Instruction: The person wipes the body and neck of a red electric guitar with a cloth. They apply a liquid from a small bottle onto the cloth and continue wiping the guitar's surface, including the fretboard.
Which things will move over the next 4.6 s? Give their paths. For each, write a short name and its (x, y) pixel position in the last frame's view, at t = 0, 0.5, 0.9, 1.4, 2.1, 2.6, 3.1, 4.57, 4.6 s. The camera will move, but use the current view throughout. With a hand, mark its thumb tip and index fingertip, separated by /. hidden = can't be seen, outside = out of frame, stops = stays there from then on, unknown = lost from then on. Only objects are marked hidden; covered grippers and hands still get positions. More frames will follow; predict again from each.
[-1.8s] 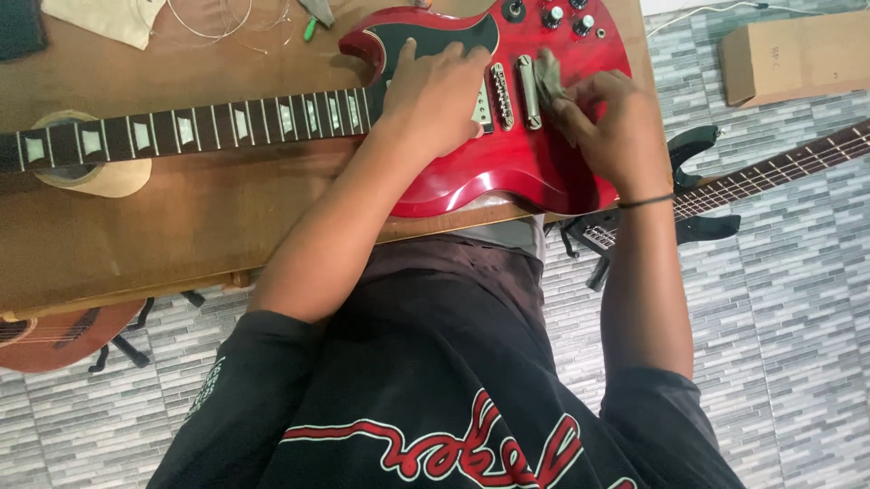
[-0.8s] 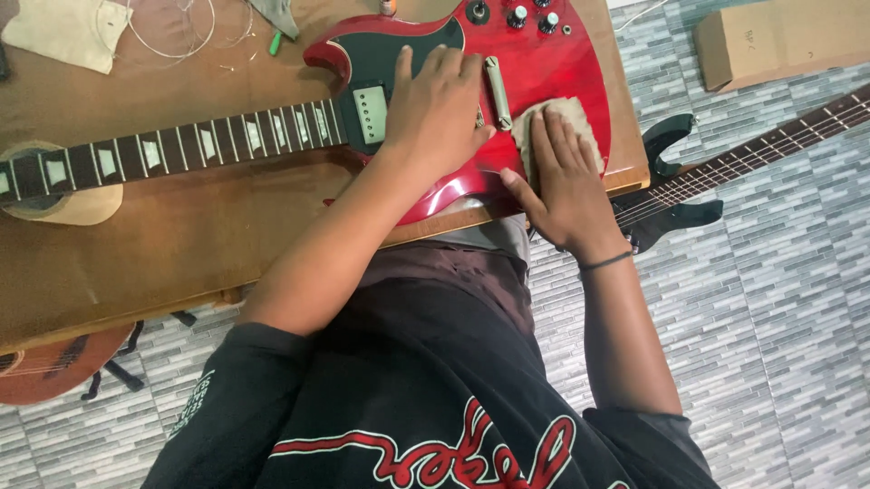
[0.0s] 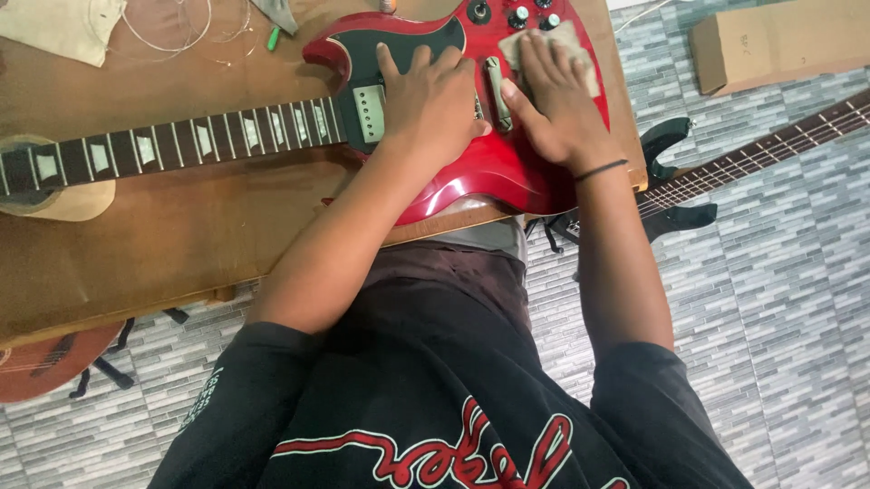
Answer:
small beige polishing rag: (549, 57) (532, 62) (567, 40) (556, 45) (529, 56) (508, 64) hidden (436, 20) (437, 22)
right hand: (506, 87)/(523, 35) (483, 89)/(497, 41) (540, 54)/(577, 17) (538, 69)/(559, 20) (476, 11)/outside (478, 91)/(510, 17) (453, 4)/outside (437, 39)/(428, 8) (440, 43)/(430, 8)

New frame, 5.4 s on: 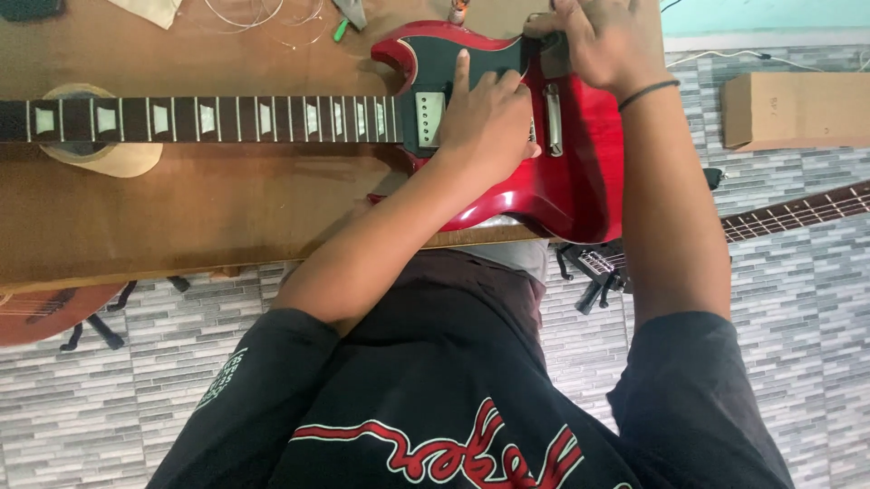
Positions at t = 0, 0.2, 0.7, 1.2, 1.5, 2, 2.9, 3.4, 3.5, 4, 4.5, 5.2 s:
small beige polishing rag: (541, 27) (549, 19) (595, 74) (593, 65) (600, 66) (603, 101) (608, 164) (589, 151) (583, 165) (558, 83) (550, 127) (572, 139)
left hand: (541, 150)/(516, 118) (538, 150)/(515, 123) (541, 149)/(517, 120) (535, 151)/(514, 122) (539, 153)/(514, 116) (540, 147)/(519, 106) (551, 152)/(527, 93) (548, 147)/(538, 89) (549, 150)/(539, 90) (544, 156)/(536, 89) (524, 145)/(538, 115) (518, 143)/(520, 106)
right hand: outside/(537, 26) (557, 6)/(552, 38) (592, 77)/(585, 71) (624, 2)/(569, 45) (673, 24)/(645, 25) (613, 10)/outside (628, 163)/(613, 143) (584, 144)/(571, 122) (590, 151)/(580, 132) (553, 92)/(551, 72) (538, 144)/(527, 129) (289, 366)/(297, 350)

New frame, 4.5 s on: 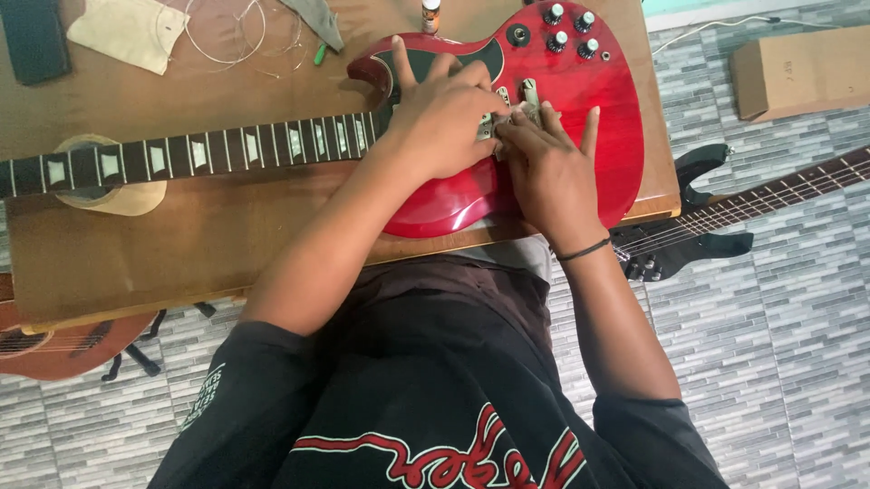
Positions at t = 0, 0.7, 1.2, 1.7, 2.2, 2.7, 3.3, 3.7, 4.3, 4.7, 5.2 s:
small beige polishing rag: (514, 125) (517, 137) (517, 137) (517, 137) (507, 120) (504, 116) (498, 119) (522, 192) (604, 152) (632, 183) (616, 178)
right hand: (510, 143)/(499, 129) (286, 380)/(296, 365) (286, 368)/(286, 357) (294, 401)/(284, 391) (506, 147)/(495, 128) (483, 148)/(487, 105) (489, 158)/(495, 123) (511, 225)/(522, 185) (545, 187)/(576, 145) (551, 224)/(604, 182) (547, 220)/(601, 172)

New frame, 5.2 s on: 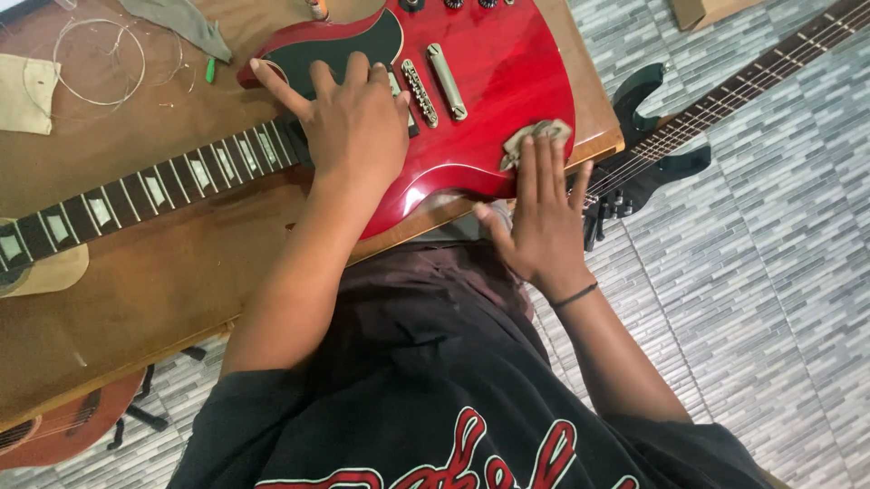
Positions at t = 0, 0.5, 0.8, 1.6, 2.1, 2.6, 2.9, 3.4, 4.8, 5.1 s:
small beige polishing rag: (534, 143) (508, 3) (556, 109) outside (486, 96) (448, 74) (426, 54) (457, 80) (454, 114) (428, 37)
left hand: (399, 95)/(378, 93) (403, 108)/(376, 91) (411, 96)/(378, 87) (445, 113)/(431, 69) (395, 133)/(367, 85) (384, 119)/(364, 105) (381, 113)/(363, 111) (451, 93)/(441, 94) (406, 126)/(381, 78) (406, 128)/(380, 78)
right hand: (485, 198)/(531, 134) (515, 22)/outside (542, 144)/(560, 95) (504, 22)/(497, 5) (478, 134)/(468, 96) (431, 130)/(426, 92) (435, 57)/(422, 30) (469, 74)/(480, 75) (436, 159)/(439, 103) (405, 88)/(419, 33)

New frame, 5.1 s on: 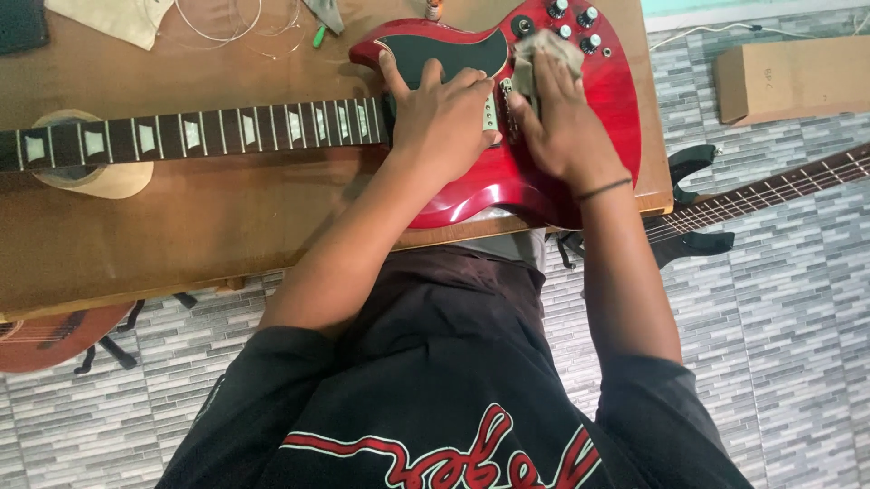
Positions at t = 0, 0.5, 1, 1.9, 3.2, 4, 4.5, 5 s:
small beige polishing rag: (546, 61) (567, 131) (560, 76) (594, 100) (555, 63) (508, 24) (508, 25) (474, 29)
left hand: (498, 136)/(489, 86) (522, 134)/(498, 101) (516, 131)/(513, 90) (531, 138)/(512, 87) (524, 139)/(502, 103) (523, 140)/(505, 88) (524, 137)/(507, 76) (523, 133)/(503, 92)
right hand: (513, 100)/(535, 56) (545, 165)/(547, 123) (530, 123)/(544, 77) (570, 124)/(572, 96) (566, 50)/(573, 24) (521, 28)/(516, 30) (517, 18)/(517, 18) (494, 27)/(479, 23)

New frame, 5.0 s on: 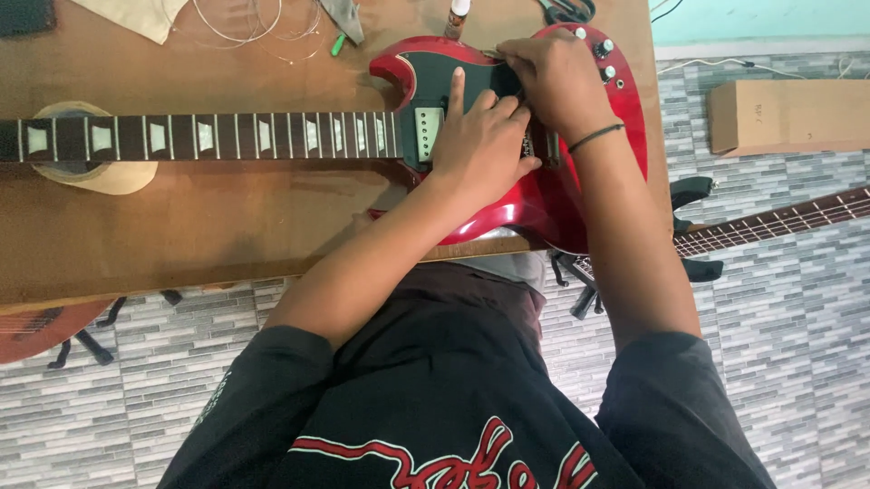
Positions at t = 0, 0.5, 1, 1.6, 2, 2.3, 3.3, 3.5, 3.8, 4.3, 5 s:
small beige polishing rag: (495, 56) (497, 160) (437, 199) (380, 168) (362, 148) (366, 139) (358, 136) (353, 137) (330, 131) (303, 137) (296, 130)
left hand: (537, 161)/(520, 119) (509, 161)/(508, 136) (419, 219)/(423, 177) (333, 132)/(321, 93) (314, 179)/(291, 126) (312, 173)/(289, 124) (422, 138)/(385, 75) (434, 149)/(379, 88) (427, 177)/(371, 100) (385, 180)/(348, 113) (352, 161)/(318, 102)
right hand: (514, 56)/(500, 51) (503, 157)/(511, 121) (440, 204)/(442, 190) (405, 148)/(403, 109) (314, 214)/(350, 123) (313, 195)/(353, 108) (418, 186)/(420, 133) (430, 190)/(437, 126) (411, 199)/(409, 135) (345, 186)/(361, 117) (298, 178)/(318, 102)

